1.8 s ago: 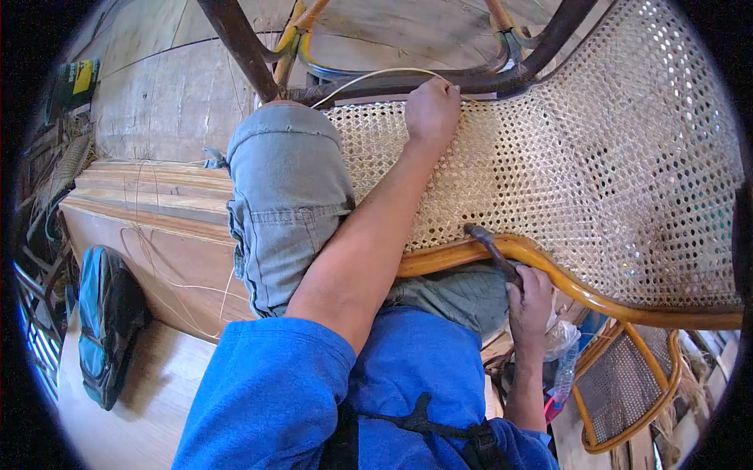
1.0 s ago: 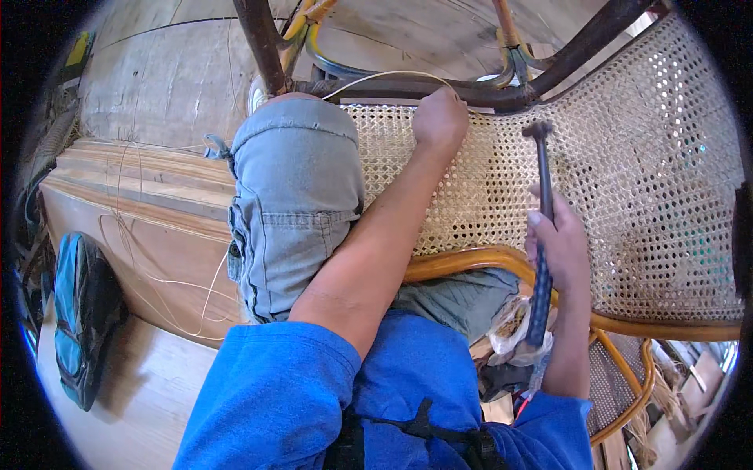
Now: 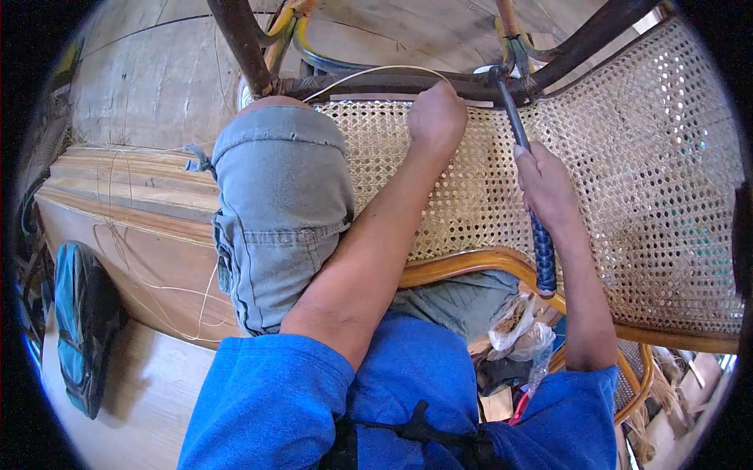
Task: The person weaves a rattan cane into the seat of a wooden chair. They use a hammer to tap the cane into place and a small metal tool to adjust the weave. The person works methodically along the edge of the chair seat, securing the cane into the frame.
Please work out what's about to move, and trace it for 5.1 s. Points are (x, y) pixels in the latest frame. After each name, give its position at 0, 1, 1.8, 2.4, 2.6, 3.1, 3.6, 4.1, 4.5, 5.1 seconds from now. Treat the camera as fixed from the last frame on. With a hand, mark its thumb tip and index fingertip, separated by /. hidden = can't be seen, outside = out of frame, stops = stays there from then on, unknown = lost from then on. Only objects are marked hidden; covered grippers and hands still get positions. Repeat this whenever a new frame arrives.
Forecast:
hammer with blue-black grip: (529, 169) (522, 181) (522, 191) (516, 276) (506, 286) (526, 221) (524, 191) (517, 188) (510, 243) (505, 291)
left hand: (454, 98)/(447, 100) (459, 97)/(451, 99) (461, 94)/(450, 98) (487, 149)/(483, 143) (469, 150)/(464, 145) (479, 177)/(469, 175) (483, 156)/(477, 155) (481, 155)/(473, 156) (454, 123)/(455, 125) (481, 111)/(481, 150)
right hand: (520, 148)/(523, 168) (513, 158)/(520, 167) (511, 160)/(512, 177) (500, 264)/(504, 253) (491, 273)/(502, 259) (513, 203)/(521, 203) (518, 171)/(520, 186) (508, 165)/(515, 179) (493, 249)/(506, 246) (486, 305)/(506, 289)

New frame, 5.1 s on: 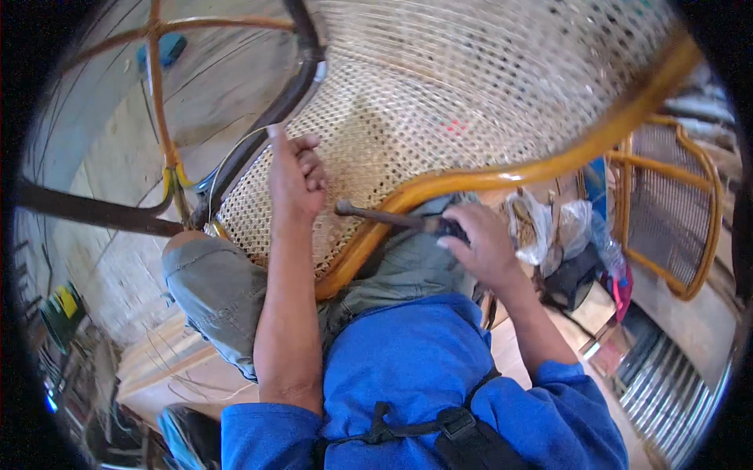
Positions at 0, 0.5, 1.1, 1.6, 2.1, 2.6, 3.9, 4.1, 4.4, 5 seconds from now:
hammer with blue-black grip: (424, 223) (354, 208) stops
small knife with black wrapped handle: hidden (493, 280) (496, 211) (308, 145) (297, 138) (297, 137) (305, 127) (339, 95) (338, 93) (339, 71)
left hand: (276, 126)/(311, 144) (335, 134)/(343, 154) (397, 155)/(383, 175) (290, 148)/(290, 180) (281, 150)/(284, 179) (279, 145)/(284, 173) (300, 138)/(304, 171) (341, 138)/(334, 157) (368, 156)/(358, 153) (366, 150)/(361, 154)
right hand: (445, 244)/(451, 216) (506, 274)/(506, 277) (521, 182)/(519, 176) (303, 126)/(303, 134) (297, 125)/(294, 137) (300, 128)/(297, 139) (305, 117)/(301, 129) (343, 74)/(339, 77) (321, 75)/(333, 89) (343, 80)/(352, 74)

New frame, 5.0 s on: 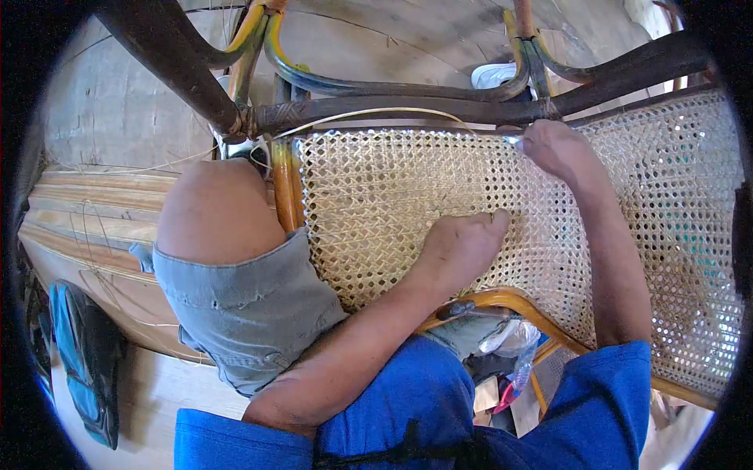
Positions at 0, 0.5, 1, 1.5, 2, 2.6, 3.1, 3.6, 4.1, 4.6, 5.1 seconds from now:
small knife with black wrapped handle: (535, 134) (531, 136) (526, 135) (525, 136) (524, 136) (522, 135) (526, 126) (530, 148) (537, 308) hidden hidden
left hand: (501, 233)/(492, 228) (490, 232)/(490, 229) (501, 230)/(491, 226) (499, 229)/(491, 225) (492, 227)/(488, 223) (498, 226)/(489, 224) (501, 225)/(490, 223) (498, 217)/(489, 212) (475, 171)/(472, 176) (460, 162)/(457, 178) (436, 133)/(517, 188)
right hand: (528, 142)/(534, 141) (523, 140)/(530, 136) (517, 139)/(533, 143) (516, 136)/(530, 133) (511, 142)/(533, 149) (513, 139)/(535, 140) (518, 127)/(533, 131) (527, 157)/(528, 124) (536, 290)/(534, 276) (468, 334)/(465, 335) (518, 236)/(520, 225)

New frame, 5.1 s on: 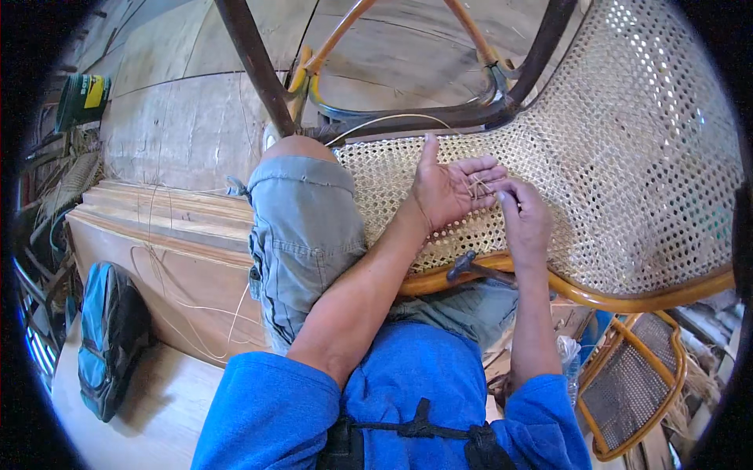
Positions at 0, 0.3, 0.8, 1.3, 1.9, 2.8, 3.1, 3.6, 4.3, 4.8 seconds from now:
single small wooden peg: hidden hidden (481, 193) (498, 176) (490, 131) hidden hidden hidden hidden hidden
left hand: (427, 135)/(495, 161) (427, 135)/(499, 162) (452, 142)/(500, 170) (490, 172)/(490, 184) (505, 185)/(495, 207) (508, 184)/(505, 203) (509, 183)/(506, 201) (510, 183)/(508, 201) (511, 177)/(511, 195) (509, 176)/(509, 194)
right hand: (504, 195)/(504, 186) (506, 188)/(504, 176) (488, 198)/(488, 188) (500, 178)/(497, 172) (491, 130)/(491, 126) (488, 129)/(486, 130) (491, 130)/(487, 130) (488, 128)/(487, 124) (493, 130)/(488, 127) (496, 129)/(492, 124)

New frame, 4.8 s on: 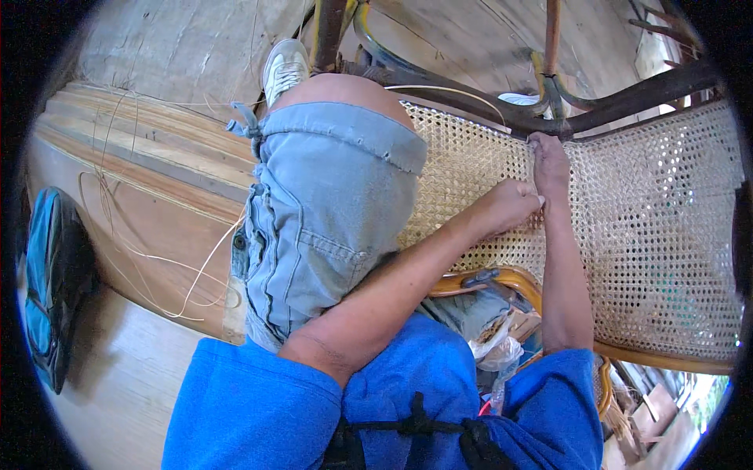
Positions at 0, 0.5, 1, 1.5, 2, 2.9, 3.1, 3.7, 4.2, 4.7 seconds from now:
left hand: (543, 199)/(535, 215) (538, 196)/(532, 211) (538, 200)/(532, 210) (543, 198)/(537, 211) (540, 198)/(531, 210) (543, 200)/(535, 212) (537, 198)/(528, 212) (517, 142)/(511, 134) stops
right hand: (537, 142)/(533, 134) (529, 138)/(532, 131) (528, 138)/(530, 135) (533, 142)/(530, 138) (531, 140)/(528, 136) (532, 141)/(529, 136) (531, 139)/(527, 133) (506, 270)/(512, 259) (474, 302)/(488, 279) (475, 299)/(486, 280)

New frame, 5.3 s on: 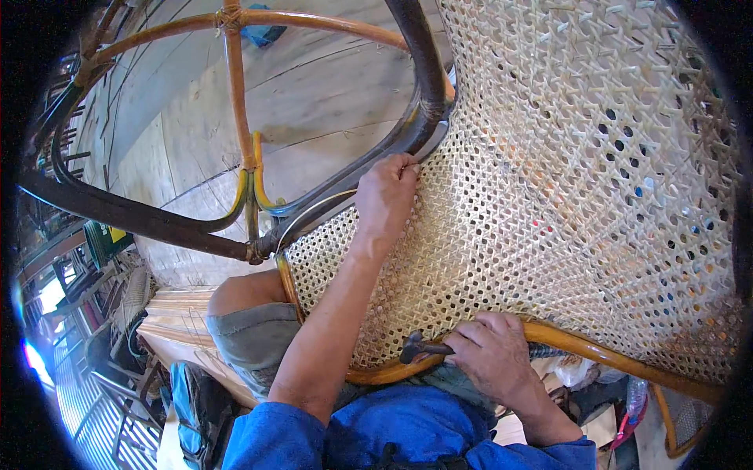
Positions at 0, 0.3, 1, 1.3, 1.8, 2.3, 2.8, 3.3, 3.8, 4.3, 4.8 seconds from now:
hammer with blue-black grip: (476, 349) (480, 349) (492, 330) (522, 298) (514, 227) (506, 219) (517, 234) (511, 248) (497, 250) (503, 248) (506, 238)
left hand: (415, 167)/(410, 162) (415, 168)/(411, 163) (417, 164)/(416, 163) (410, 180)/(411, 182) (422, 222)/(422, 225) (423, 225)/(424, 226) (413, 175)/(415, 175) (419, 165)/(420, 162) (419, 164)/(417, 162) (420, 160)/(415, 159) (422, 163)/(423, 166)
right hand: (450, 366)/(450, 342) (451, 363)/(451, 342) (467, 340)/(475, 318) (501, 260)/(498, 234) (484, 226)/(498, 225) (468, 207)/(488, 207) (489, 224)/(500, 228) (492, 243)/(498, 246) (480, 249)/(489, 244) (483, 239)/(491, 239) (483, 232)/(490, 224)

